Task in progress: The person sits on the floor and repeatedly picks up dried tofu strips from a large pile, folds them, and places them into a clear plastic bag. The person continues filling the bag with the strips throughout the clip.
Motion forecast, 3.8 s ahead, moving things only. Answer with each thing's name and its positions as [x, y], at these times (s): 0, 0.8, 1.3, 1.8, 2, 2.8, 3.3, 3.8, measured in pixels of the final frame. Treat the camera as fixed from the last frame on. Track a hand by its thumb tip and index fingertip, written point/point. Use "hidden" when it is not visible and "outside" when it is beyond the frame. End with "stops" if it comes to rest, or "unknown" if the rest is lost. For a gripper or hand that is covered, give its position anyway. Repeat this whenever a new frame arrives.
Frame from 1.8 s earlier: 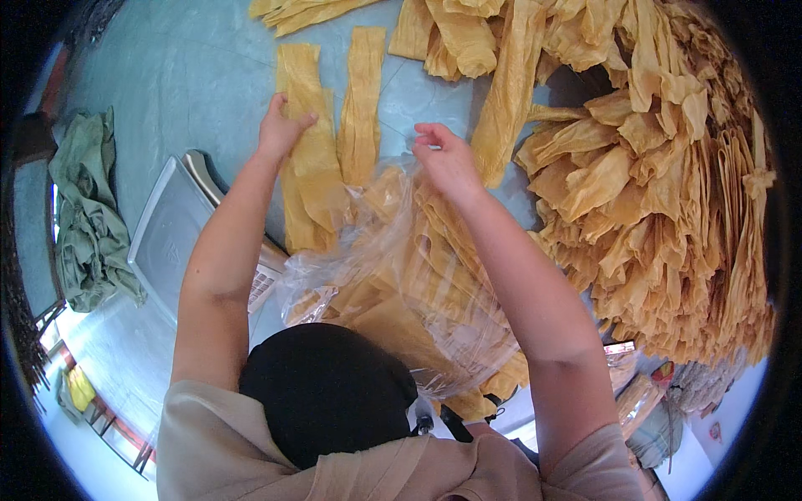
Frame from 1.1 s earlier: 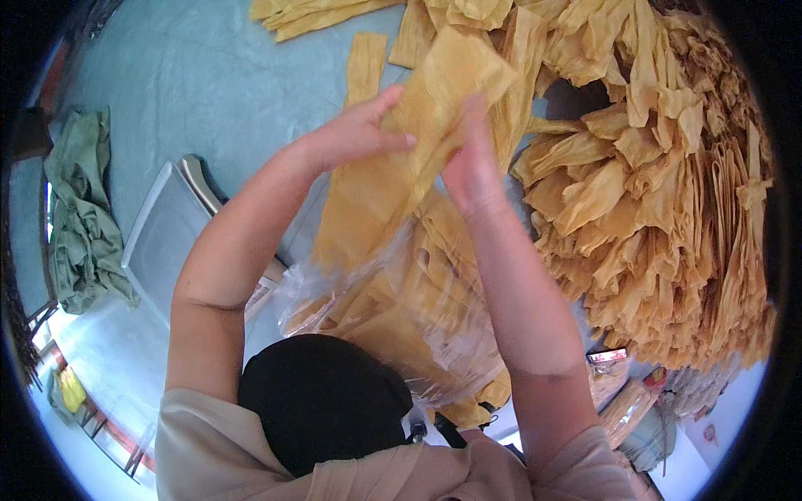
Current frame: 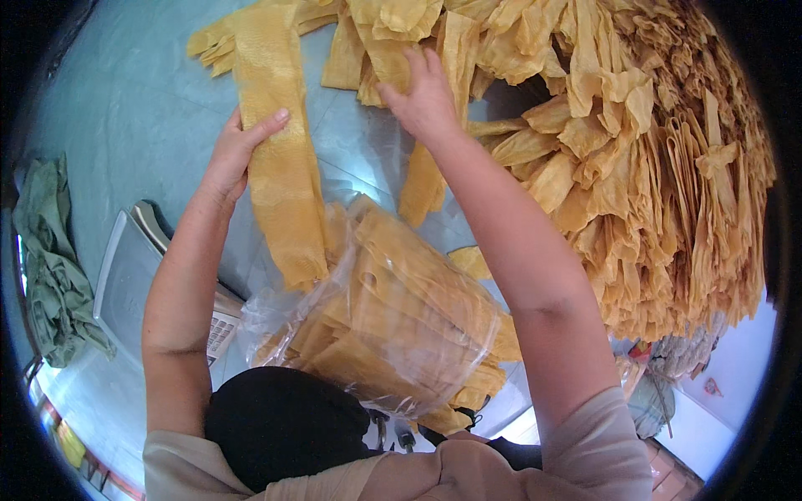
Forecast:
clear plastic bag of tofu strips: [386, 313] [386, 313] [386, 313] [386, 313] [386, 313] [386, 313] [386, 313] [398, 352]
bunch of wide dried tofu strips: [281, 144] [277, 169] [586, 385] [459, 419] [476, 420] [525, 425] [516, 442] [509, 434]
long dried tofu strip: [391, 53] [374, 169] [569, 420] [544, 344] [554, 325] [573, 369] hidden hidden
left hand: [286, 113]/[280, 101] [270, 90]/[323, 80] [688, 353]/[663, 318] [519, 395]/[510, 382] [530, 409]/[517, 378] [541, 433]/[535, 395] [551, 438]/[547, 405] [444, 363]/[441, 343]
right hand: [389, 87]/[418, 49] [416, 312]/[388, 281] [515, 480]/[553, 427] [483, 404]/[477, 396] [511, 374]/[514, 365] [567, 382]/[576, 353] [518, 464]/[531, 417] [502, 458]/[521, 415]

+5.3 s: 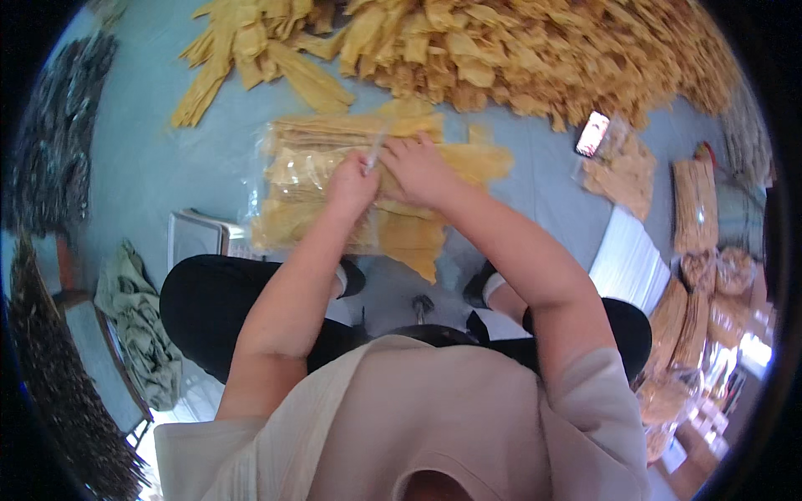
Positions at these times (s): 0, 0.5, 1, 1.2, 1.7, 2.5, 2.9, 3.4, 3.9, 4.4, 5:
bunch of wide dried tofu strips: [420, 165] [417, 165] [370, 167] [363, 176] hidden hidden hidden hidden hidden hidden hidden
thick bunch of dried tofu strips: hidden hidden hidden hidden hidden hidden hidden outside outside outside [508, 205]
left hand: [376, 172]/[365, 165] [381, 167]/[376, 162] [394, 167]/[388, 161] [399, 166]/[394, 159] [388, 156]/[385, 152] [321, 183]/[332, 141] [337, 203]/[340, 166] [332, 208]/[333, 175] [329, 210]/[330, 174] [331, 192]/[336, 151] [511, 155]/[514, 145]
right hand: [387, 199]/[380, 155] [388, 201]/[371, 164] [433, 150]/[442, 145] [434, 149]/[436, 144] [450, 175]/[433, 178] [375, 166]/[372, 133] [393, 135]/[388, 114] outside outside [568, 25]/outside [499, 279]/[486, 245]

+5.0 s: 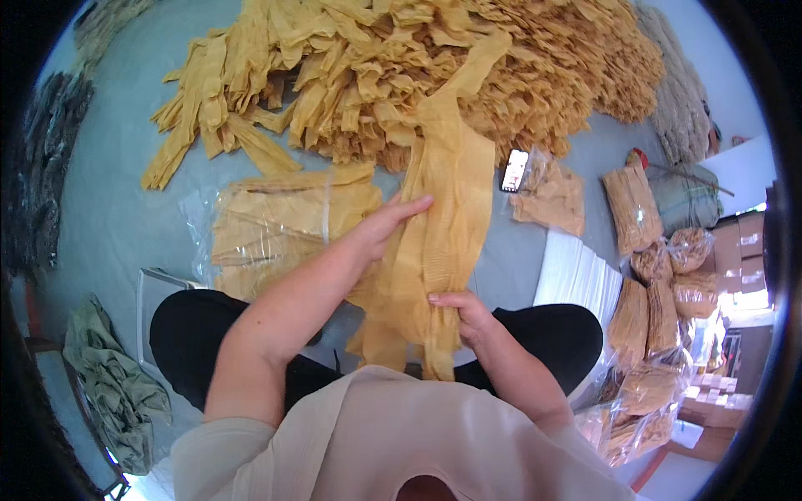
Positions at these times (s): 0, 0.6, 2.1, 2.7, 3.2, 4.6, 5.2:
thick bunch of dried tofu strips: [432, 238] [418, 250] [440, 267] [439, 264] [447, 267] [463, 273] [445, 262]
left hand: [423, 193]/[429, 188] [435, 265]/[433, 233] [435, 255]/[426, 236] [438, 240]/[419, 223] [433, 242]/[420, 229] [459, 251]/[456, 245] [423, 220]/[413, 229]
right hand: [432, 297]/[419, 275] [474, 195]/[508, 148] [492, 220]/[491, 205] [469, 226]/[472, 205] [483, 244]/[479, 221] [512, 251]/[499, 227] [478, 245]/[471, 229]

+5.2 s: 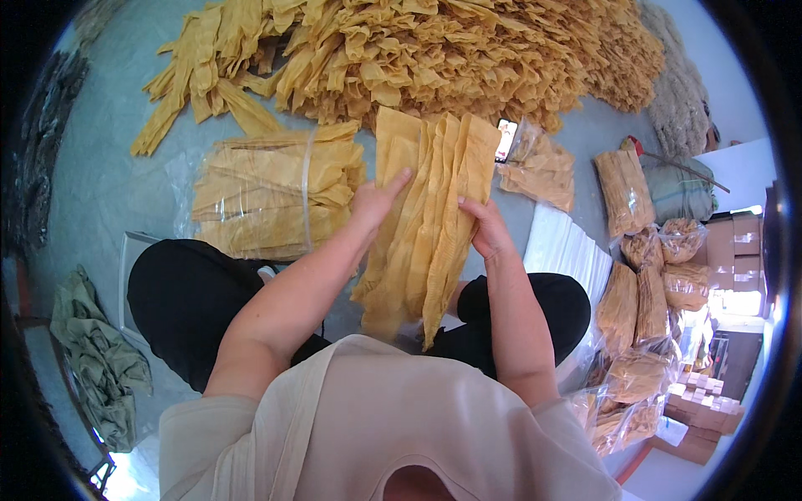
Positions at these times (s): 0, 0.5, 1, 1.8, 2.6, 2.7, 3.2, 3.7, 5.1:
clear plastic bag of tofu strips: [276, 194] [276, 194] [276, 194] [272, 196] [273, 192] [274, 193] [271, 197] [274, 199] [277, 175]
thick bunch of dried tofu strips: [426, 219] [409, 223] [423, 202] [375, 228] [370, 224] [365, 223] [338, 231] [341, 234] [313, 211]
left hand: [404, 174]/[395, 185] [386, 178]/[384, 188] [438, 182]/[430, 171] [304, 204]/[298, 198] [309, 203]/[299, 204] [311, 203]/[303, 205] [315, 214]/[309, 217] [225, 178]/[220, 170] [304, 212]/[298, 221]
right hand: [459, 198]/[453, 185] [414, 210]/[425, 189] [424, 205]/[434, 175] [394, 238]/[386, 212] [384, 230]/[377, 207] [382, 224]/[374, 203] [340, 235]/[337, 206] [404, 245]/[408, 241] [326, 211]/[336, 213]

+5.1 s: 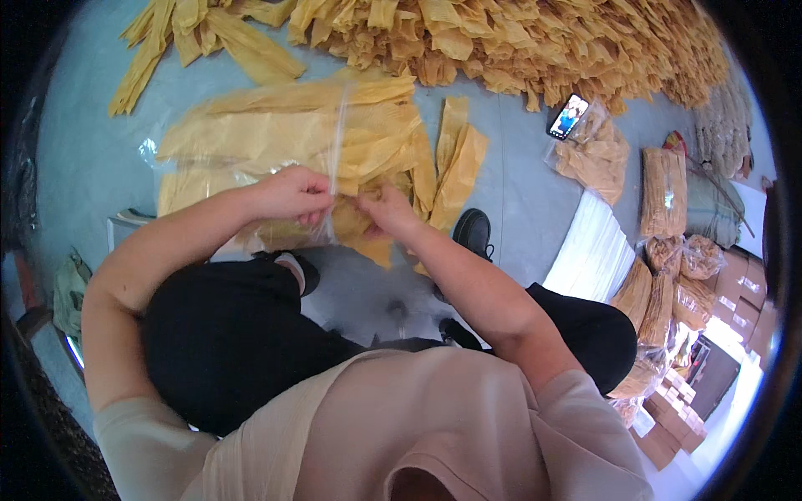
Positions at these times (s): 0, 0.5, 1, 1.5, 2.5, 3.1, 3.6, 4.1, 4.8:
clear plastic bag of tofu strips: [291, 157] [291, 160] [292, 155] [290, 156] [274, 149] stops
short dried tofu strip: [451, 129] [451, 129] hidden hidden hidden [444, 156] [493, 195] [501, 135] [501, 135]
flat dried tofu strips: [459, 178] [476, 183] [439, 167] [459, 175] [394, 148] [340, 146] [566, 151] [525, 334] [501, 337]
thin dried tofu strip: [424, 163] [424, 163] [424, 163] [424, 163] hidden [423, 164] [530, 254] hidden hidden
left hand: [331, 203]/[322, 214] [318, 196]/[309, 208] [319, 197]/[309, 209] [320, 184]/[309, 199] [371, 134]/[400, 152] [330, 148]/[343, 144] [478, 146]/[474, 106] [436, 164]/[443, 154] [448, 183]/[432, 142]
right hand: [357, 192]/[367, 188] [474, 169]/[494, 162] [418, 170]/[447, 147] [461, 171]/[469, 160] [396, 175]/[408, 145] [427, 200]/[446, 182] [543, 235]/[530, 213] [482, 316]/[479, 281] [467, 301]/[499, 260]

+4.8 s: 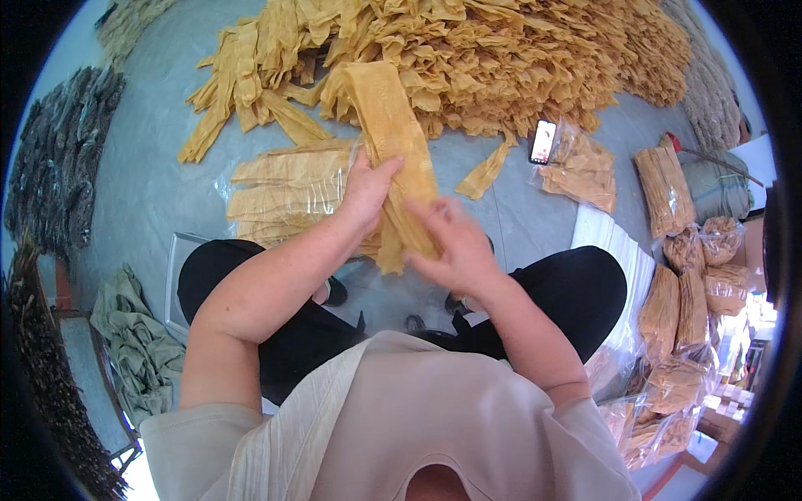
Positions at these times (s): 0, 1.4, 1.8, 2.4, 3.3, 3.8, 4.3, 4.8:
clear plastic bag of tofu strips: [294, 194] [303, 199] [302, 197] [307, 195] [315, 201] [318, 197] [318, 198] [326, 192]
flat dried tofu strips: [396, 163] [390, 181] [404, 184] [391, 195] [351, 168] hidden hidden hidden
left hand: [405, 159]/[399, 145] [354, 178]/[360, 168] [350, 193]/[351, 176] [344, 183]/[340, 178] [245, 170]/[254, 173] [244, 168]/[258, 172] [338, 198]/[337, 167] [337, 187]/[336, 162]
right hand: [432, 235]/[432, 183] [404, 184]/[401, 166] [413, 183]/[413, 168] [419, 194]/[408, 179] [364, 170]/[360, 155] [357, 183]/[345, 155] [355, 191]/[346, 159] [449, 8]/outside

